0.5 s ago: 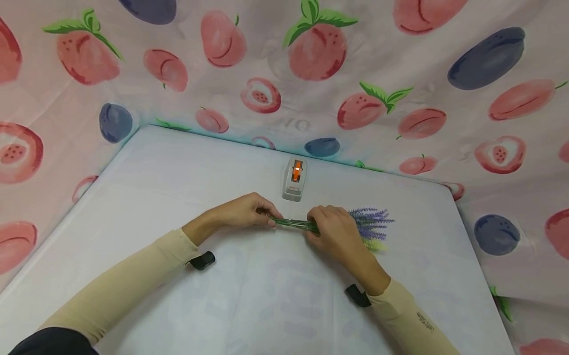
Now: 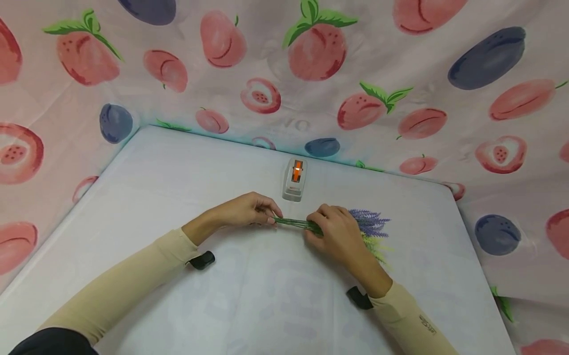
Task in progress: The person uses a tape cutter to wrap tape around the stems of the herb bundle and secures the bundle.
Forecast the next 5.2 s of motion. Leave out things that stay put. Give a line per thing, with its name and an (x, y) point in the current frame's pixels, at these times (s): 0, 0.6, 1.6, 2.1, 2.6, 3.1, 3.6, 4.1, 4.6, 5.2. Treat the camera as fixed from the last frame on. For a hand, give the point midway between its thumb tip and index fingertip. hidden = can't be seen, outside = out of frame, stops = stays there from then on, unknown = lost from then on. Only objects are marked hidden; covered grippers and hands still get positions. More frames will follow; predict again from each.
purple and green herb bundle: (316, 228) (317, 226) (316, 220) (316, 219) (317, 217) (317, 217) (316, 218) (317, 217) stops
left hand: (279, 221) (278, 218) (278, 216) (279, 213) (280, 211) (281, 212) (280, 211) (281, 211) (280, 207) (279, 205)
right hand: (309, 226) (309, 223) (309, 216) (310, 214) stops

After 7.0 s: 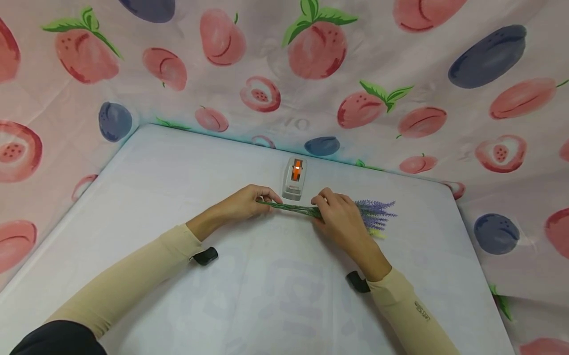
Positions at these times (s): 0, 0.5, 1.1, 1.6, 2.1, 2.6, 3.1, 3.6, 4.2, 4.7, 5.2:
left hand: (279, 207) (279, 205) (278, 202) (279, 201) stops

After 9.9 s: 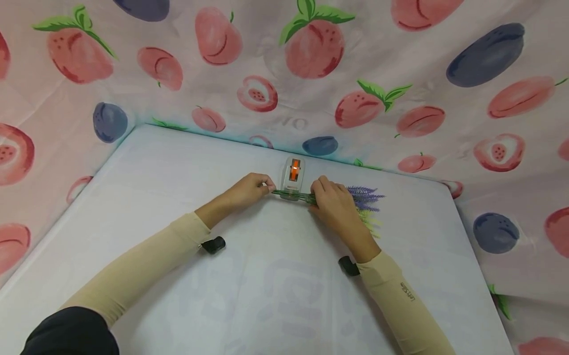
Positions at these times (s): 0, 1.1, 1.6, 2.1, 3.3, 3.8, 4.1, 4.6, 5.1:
right hand: (314, 199) (313, 196) (309, 195) (301, 196) stops

